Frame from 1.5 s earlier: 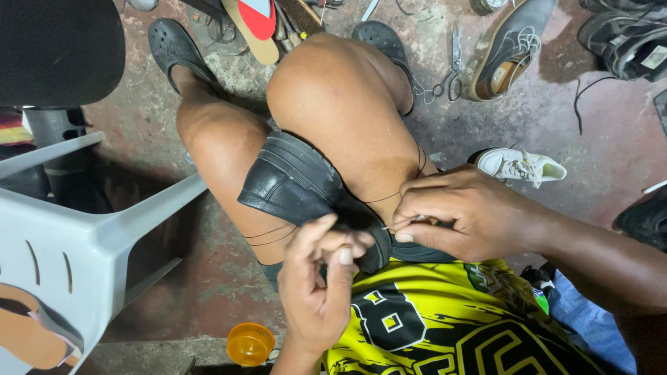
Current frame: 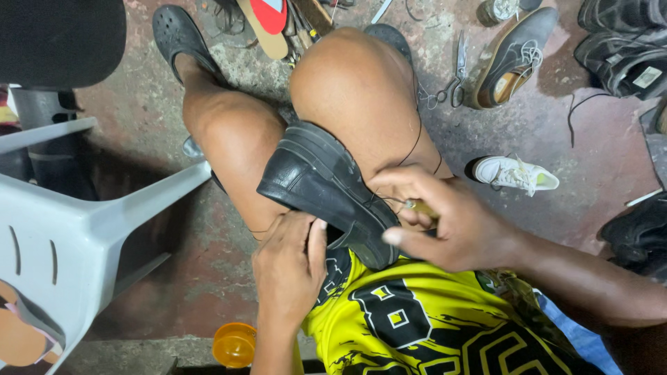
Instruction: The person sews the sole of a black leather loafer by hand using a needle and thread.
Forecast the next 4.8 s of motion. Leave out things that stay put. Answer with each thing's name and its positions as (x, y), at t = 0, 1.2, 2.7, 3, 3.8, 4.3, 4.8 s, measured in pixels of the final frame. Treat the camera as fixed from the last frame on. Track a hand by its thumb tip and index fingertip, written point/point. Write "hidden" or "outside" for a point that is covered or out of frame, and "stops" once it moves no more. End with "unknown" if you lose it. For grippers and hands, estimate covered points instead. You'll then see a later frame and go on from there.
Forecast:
stitching awl needle with brass handle: (409, 204) (371, 194) hidden (369, 197) (363, 190) stops
black sewing thread: (414, 146) (418, 141) (403, 154) (403, 154) (409, 143) (263, 218) (410, 133)
left hand: (312, 222)/(308, 217) (322, 214)/(307, 237) (344, 210)/(332, 202) (340, 208)/(334, 203) (342, 207)/(335, 214) (220, 229)/(222, 233) (264, 226)/(276, 232)
right hand: (394, 237)/(377, 183) (385, 227)/(374, 175) (461, 127)/(448, 126) (400, 211)/(375, 192) (395, 219)/(367, 194) (377, 203)/(370, 189) (376, 198)/(374, 191)

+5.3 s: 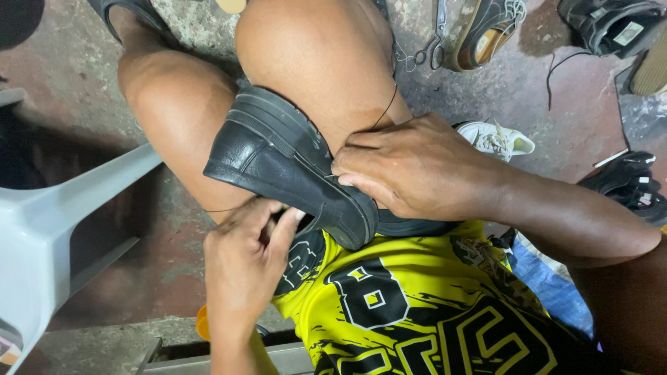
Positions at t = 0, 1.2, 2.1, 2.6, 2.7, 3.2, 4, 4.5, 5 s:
black leather loafer: (292, 167) (289, 165) (274, 161) (312, 157) (303, 160) (293, 170) (295, 182) (287, 173) (294, 178)
stitching awl needle with brass handle: (336, 176) hidden (378, 167) (372, 185) (405, 176) (401, 175) (395, 174) (353, 189) hidden
black sewing thread: (386, 109) (387, 113) (369, 135) (371, 190) (374, 180) (378, 162) (358, 184) (233, 226) (360, 152)
left hand: (290, 210)/(282, 200) (302, 194)/(296, 200) (366, 188)/(348, 174) (324, 198)/(310, 180) (330, 208)/(319, 169) (369, 213)/(292, 145) (266, 217)/(255, 200) (182, 225)/(183, 266) (299, 205)/(286, 204)
right hand: (352, 187)/(349, 175) (361, 191)/(359, 174) (381, 175)/(409, 153) (380, 189)/(382, 174) (389, 198)/(396, 186) (387, 128)/(401, 124) (381, 181)/(354, 151) (317, 218)/(321, 157) (379, 225)/(361, 138)

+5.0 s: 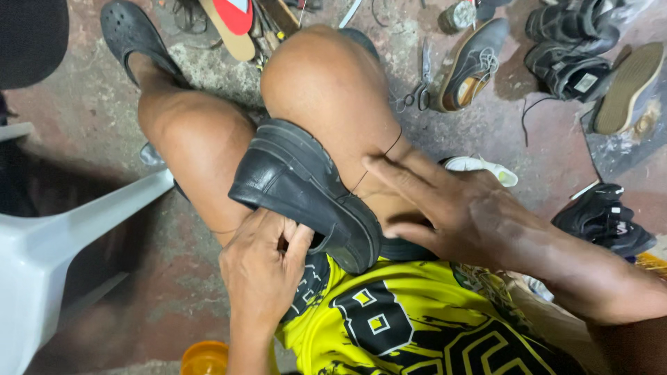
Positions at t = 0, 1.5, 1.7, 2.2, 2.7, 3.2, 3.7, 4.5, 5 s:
black leather loafer: (305, 193) (314, 189) (307, 187) (313, 181) (316, 188) (313, 190) (312, 192) (350, 191) (356, 207)
stitching awl needle with brass handle: hidden (407, 178) (352, 211) (361, 194) (355, 194) (351, 195) (367, 183) (388, 167) (396, 178)
black sewing thread: (375, 167) (244, 209) (397, 149) (397, 149) (397, 149) (397, 149) (396, 155) (264, 316) (303, 292)
left hand: (310, 219)/(296, 218) (307, 219)/(304, 203) (320, 220)/(314, 205) (330, 225)/(312, 213) (317, 206)/(315, 203) (319, 206)/(317, 199) (326, 210)/(316, 228) (258, 241)/(249, 236) (276, 226)/(297, 226)
right hand: (384, 239)/(369, 157) (378, 194)/(388, 201) (324, 218)/(339, 220) (338, 198)/(347, 198) (433, 171)/(429, 175) (380, 211)/(354, 188) (394, 223)/(362, 190) (376, 178)/(377, 168) (383, 191)/(374, 176)

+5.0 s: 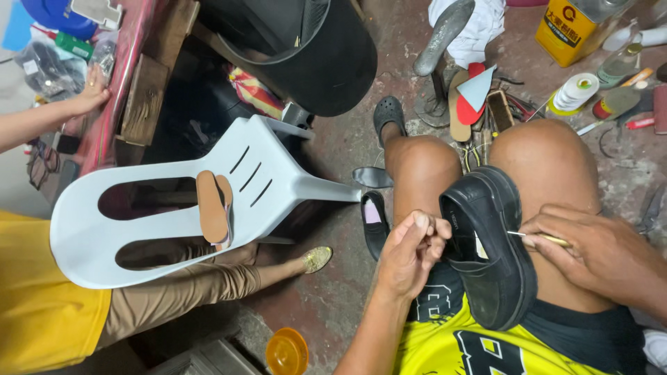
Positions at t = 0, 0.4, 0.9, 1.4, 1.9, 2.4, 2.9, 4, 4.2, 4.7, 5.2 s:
black leather loafer: (492, 247) (488, 248) (492, 248) (507, 248) (486, 218) (505, 225) (500, 222) (497, 227) (496, 227) (494, 225) (480, 222)
stitching awl needle with brass handle: (544, 239) (516, 235) (518, 241) (544, 236) (534, 242) (522, 248) (533, 250) (549, 243) (552, 242) (551, 247) (517, 243)
black sewing thread: (448, 237) (406, 231) (407, 230) (418, 230) (550, 228) (530, 231) (435, 226) (552, 230) (415, 215) (456, 227) (417, 199)
left hand: (431, 215)/(443, 226) (473, 228)/(474, 219) (478, 240)/(478, 233) (494, 239)/(493, 237) (507, 251)/(498, 230) (495, 229)/(501, 213) (545, 262)/(540, 200) (457, 217)/(460, 210) (479, 228)/(461, 237) (437, 223)/(430, 214) (463, 231)/(445, 239)
right hand: (526, 242)/(523, 229) (524, 247)/(524, 236) (528, 260)/(529, 245) (495, 232)/(514, 226) (552, 250)/(584, 256) (520, 266)/(528, 239) (540, 261)/(541, 243) (561, 250)/(564, 218) (508, 255)/(532, 208) (511, 267)/(540, 212) (508, 258)/(524, 232)

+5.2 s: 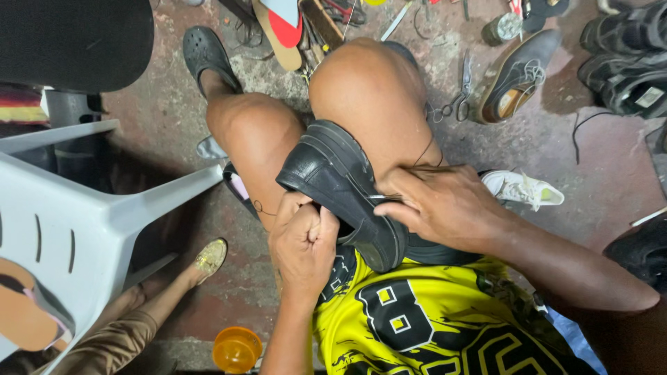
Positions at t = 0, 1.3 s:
black sewing thread: (266, 210) (415, 193)
left hand: (332, 210)/(319, 228) (348, 204)/(340, 206)
right hand: (382, 217)/(385, 183) (450, 146)/(432, 132)

